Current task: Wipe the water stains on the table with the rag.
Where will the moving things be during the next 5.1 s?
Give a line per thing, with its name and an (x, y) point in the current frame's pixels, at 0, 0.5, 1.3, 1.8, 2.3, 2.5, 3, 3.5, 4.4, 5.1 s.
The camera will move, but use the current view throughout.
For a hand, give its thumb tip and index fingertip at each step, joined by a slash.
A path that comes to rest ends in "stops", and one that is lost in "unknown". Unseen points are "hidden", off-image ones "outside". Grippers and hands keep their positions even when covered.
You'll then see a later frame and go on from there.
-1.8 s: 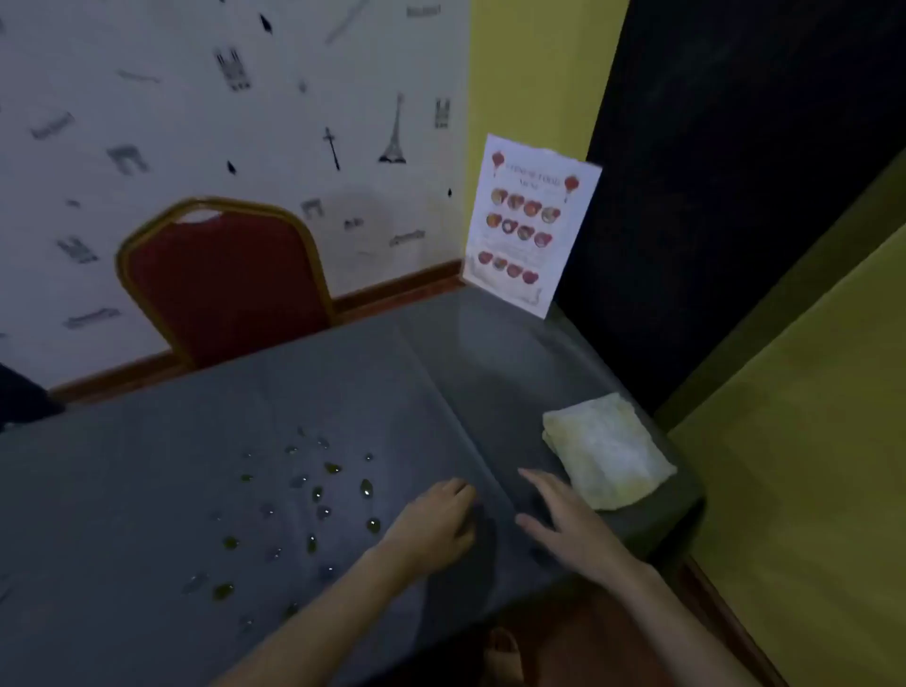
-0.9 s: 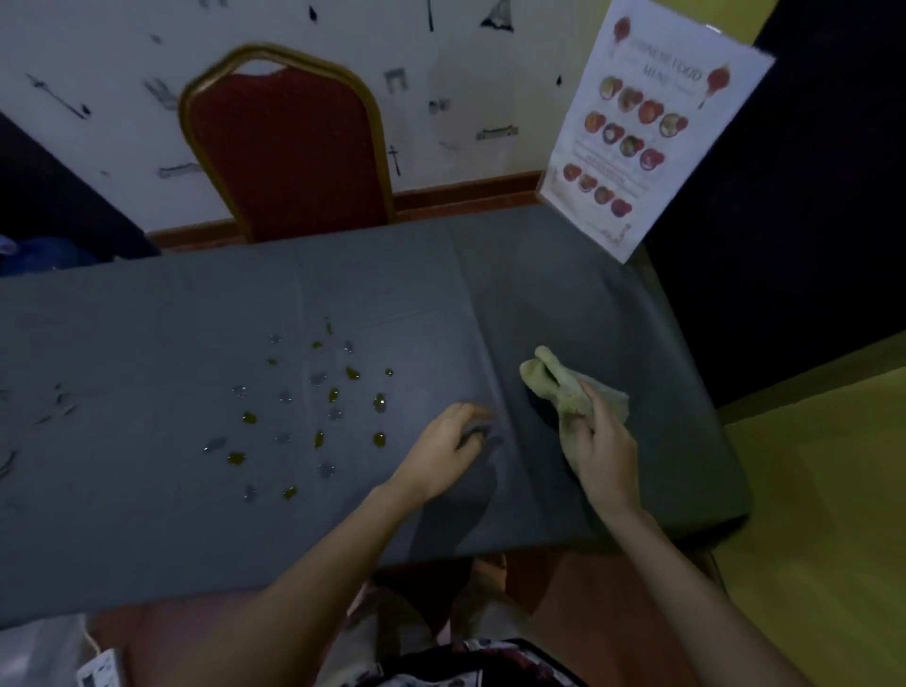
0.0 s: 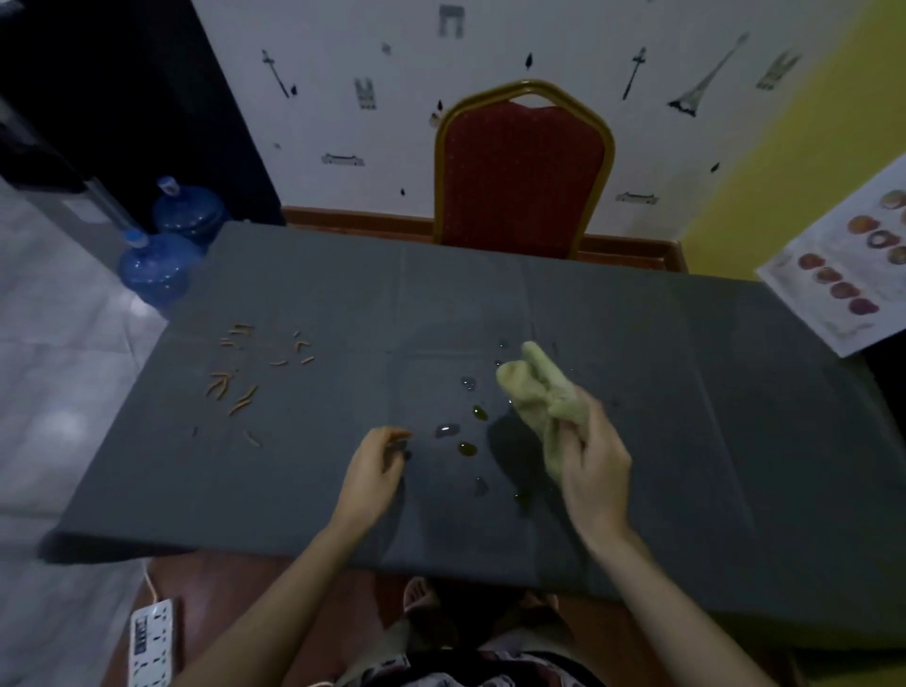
pale yellow-green rag: (544, 401) (426, 477) (546, 484) (599, 445) (579, 451) (615, 433) (548, 409) (638, 378) (646, 359) (583, 425)
left hand: (394, 455)/(408, 437) (355, 482)/(355, 453) (378, 434)/(363, 409) (381, 435)/(364, 408) (383, 416)/(367, 391) stops
right hand: (567, 418)/(567, 386) (384, 528)/(403, 468) (519, 527)/(532, 473) (563, 473)/(570, 432) (597, 507)/(568, 458) (593, 458)/(627, 398) (519, 416)/(518, 383) (627, 366)/(624, 350) (615, 351)/(631, 334) (568, 444)/(553, 418)

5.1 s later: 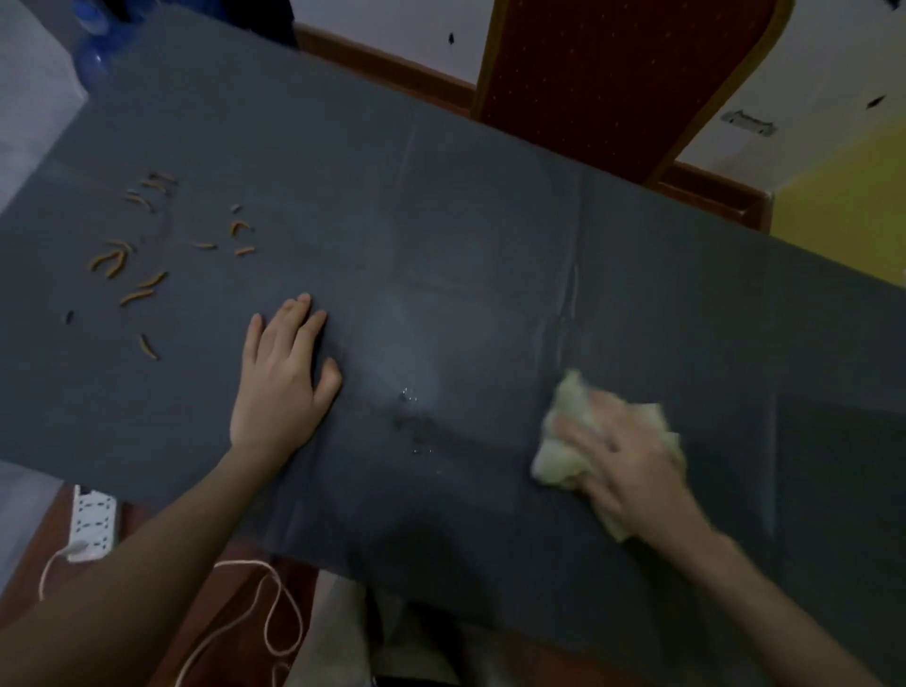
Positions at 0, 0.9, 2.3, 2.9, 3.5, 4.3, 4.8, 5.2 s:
pale yellow-green rag: (602, 445) (600, 351) (543, 397) (493, 354) (614, 321) (702, 437) (575, 469) (723, 465)
left hand: (330, 358)/(316, 316) (319, 354)/(316, 315) (324, 356)/(317, 316) (322, 355)/(316, 316) (319, 355)/(316, 317) (324, 357)/(318, 318) (410, 404)/(412, 360) (411, 406)/(414, 360)
right hand: (571, 458)/(561, 414) (558, 342)/(581, 303) (517, 430)/(504, 376) (449, 372)/(464, 318) (577, 299)/(606, 276) (671, 428)/(686, 392) (540, 483)/(541, 426) (697, 446)/(713, 420)

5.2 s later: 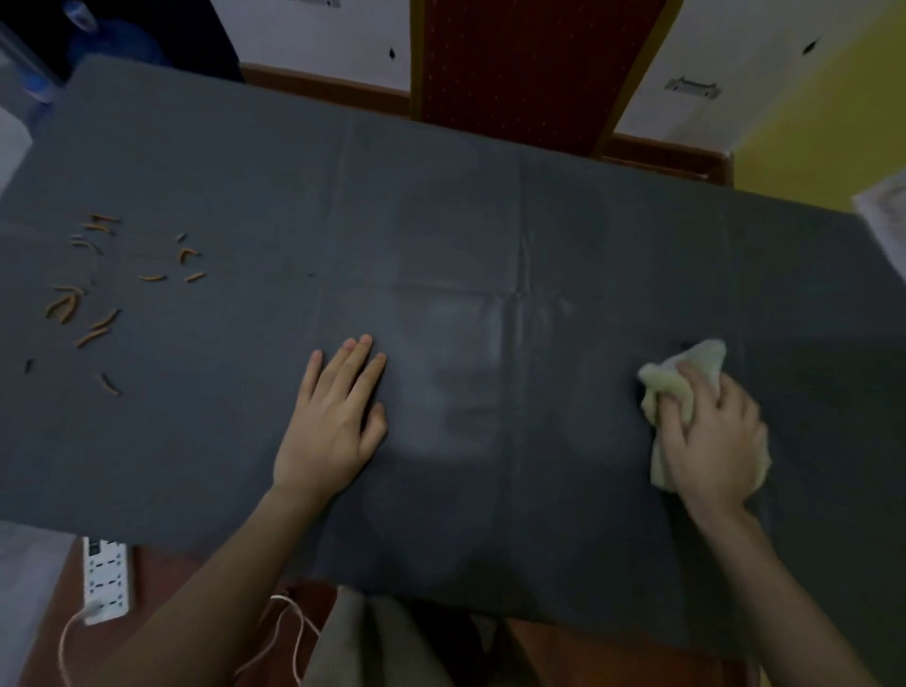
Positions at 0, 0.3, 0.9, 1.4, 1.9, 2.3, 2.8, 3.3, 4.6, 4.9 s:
pale yellow-green rag: (698, 412) (522, 336) (666, 316) (566, 444) (599, 285) (546, 389) (449, 247) (479, 241) (403, 444) (670, 380)
left hand: (378, 402)/(377, 357) (374, 404)/(375, 357) (377, 400)/(376, 358) (375, 402)/(376, 357) (378, 401)/(378, 356) (375, 401)/(375, 358) (379, 403)/(377, 358) (305, 402)/(301, 362) (291, 392)/(269, 356) (343, 403)/(277, 354)
right hand: (668, 398)/(683, 370) (489, 336)/(496, 302) (633, 300)/(651, 281) (540, 476)/(529, 412) (568, 277)/(586, 251) (520, 404)/(508, 358) (418, 255)/(417, 219) (450, 244)/(452, 216) (375, 461)/(361, 415) (643, 376)/(651, 345)

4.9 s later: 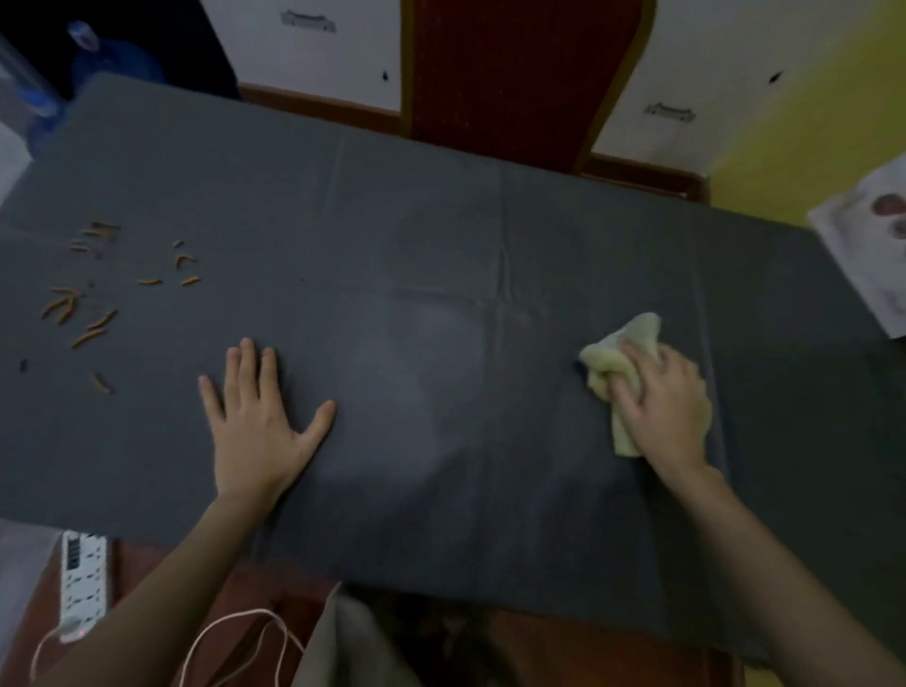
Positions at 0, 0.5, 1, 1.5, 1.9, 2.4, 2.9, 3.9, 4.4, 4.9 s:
pale yellow-green rag: (640, 380) (431, 398) (623, 334) (612, 365) (501, 290) (650, 362) (583, 474) (597, 473) (468, 405) (452, 307)
left hand: (329, 401)/(267, 354) (324, 399)/(265, 353) (391, 363)/(354, 314) (417, 351)/(394, 302) (414, 350)/(393, 302) (417, 351)/(392, 303) (441, 398)/(441, 362) (383, 451)/(379, 416) (323, 443)/(324, 412) (283, 376)/(279, 337)
right hand: (615, 376)/(623, 348) (403, 411)/(398, 375) (599, 316)/(608, 298) (601, 363)/(595, 332) (478, 289)/(478, 264) (628, 352)/(631, 327) (555, 475)/(551, 437) (576, 467)/(568, 430) (442, 407)/(433, 381) (425, 303)/(430, 282)

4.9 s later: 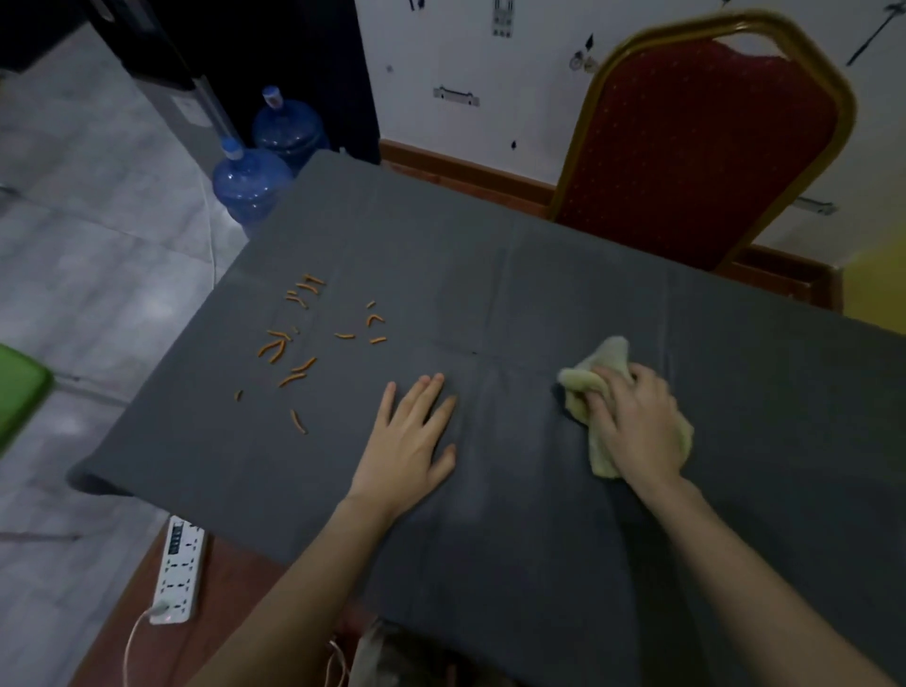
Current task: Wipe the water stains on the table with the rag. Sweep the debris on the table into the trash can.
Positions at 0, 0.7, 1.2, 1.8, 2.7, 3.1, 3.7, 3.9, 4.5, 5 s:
pale yellow-green rag: (620, 404) (515, 343) (561, 406) (481, 409) (466, 376) (468, 339) (354, 291) (319, 290) (324, 249) (348, 269)
left hand: (451, 444)/(446, 402) (364, 469)/(377, 437) (362, 467)/(377, 437) (315, 473)/(324, 458) (232, 345)/(238, 326) (228, 350)/(236, 323) stops
right hand: (594, 396)/(595, 373) (490, 329)/(501, 315) (540, 391)/(555, 381) (460, 413)/(455, 382) (440, 389)/(476, 358) (443, 343)/(481, 322) (332, 301)/(365, 278) (307, 304)/(329, 275) (306, 260)/(331, 240) (345, 274)/(356, 261)

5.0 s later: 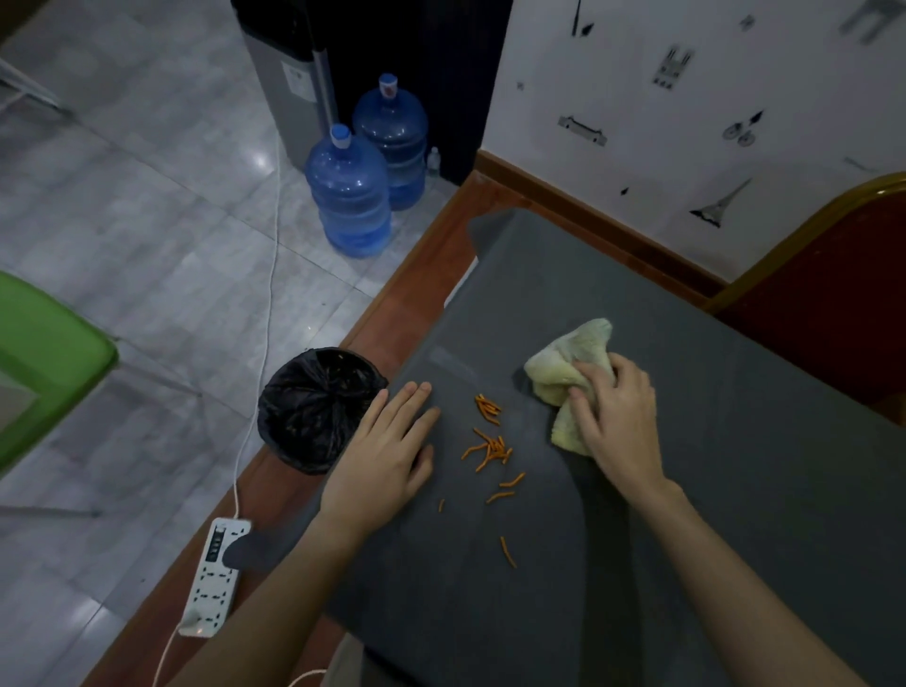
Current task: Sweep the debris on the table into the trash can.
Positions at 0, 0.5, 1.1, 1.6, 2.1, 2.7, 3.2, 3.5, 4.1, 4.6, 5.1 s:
pale yellow-green rag: (575, 380) (561, 606) (521, 533) (507, 438) (494, 556) (490, 482) (529, 472) (612, 419) (516, 392) (526, 421) (547, 441)
orange stick-shaped food scraps: (493, 446) (493, 446) (493, 438) (490, 382) (490, 388) (490, 388) (490, 388) (490, 388) (460, 404) (446, 421) (446, 421)
left hand: (426, 444)/(432, 410) (416, 437)/(431, 406) (415, 443)/(432, 408) (418, 444)/(432, 409) (410, 438)/(430, 407) (408, 443)/(431, 408) (407, 447)/(431, 409) (399, 454)/(418, 412) (397, 466)/(398, 419) stops
right hand: (577, 389)/(579, 368) (557, 619)/(539, 590) (483, 543)/(479, 501) (479, 438)/(471, 415) (462, 555)/(452, 532) (458, 472)/(455, 453) (531, 469)/(518, 444) (614, 403)/(607, 398) (493, 372)/(493, 366) (539, 386)/(517, 396) (528, 434)/(540, 415)

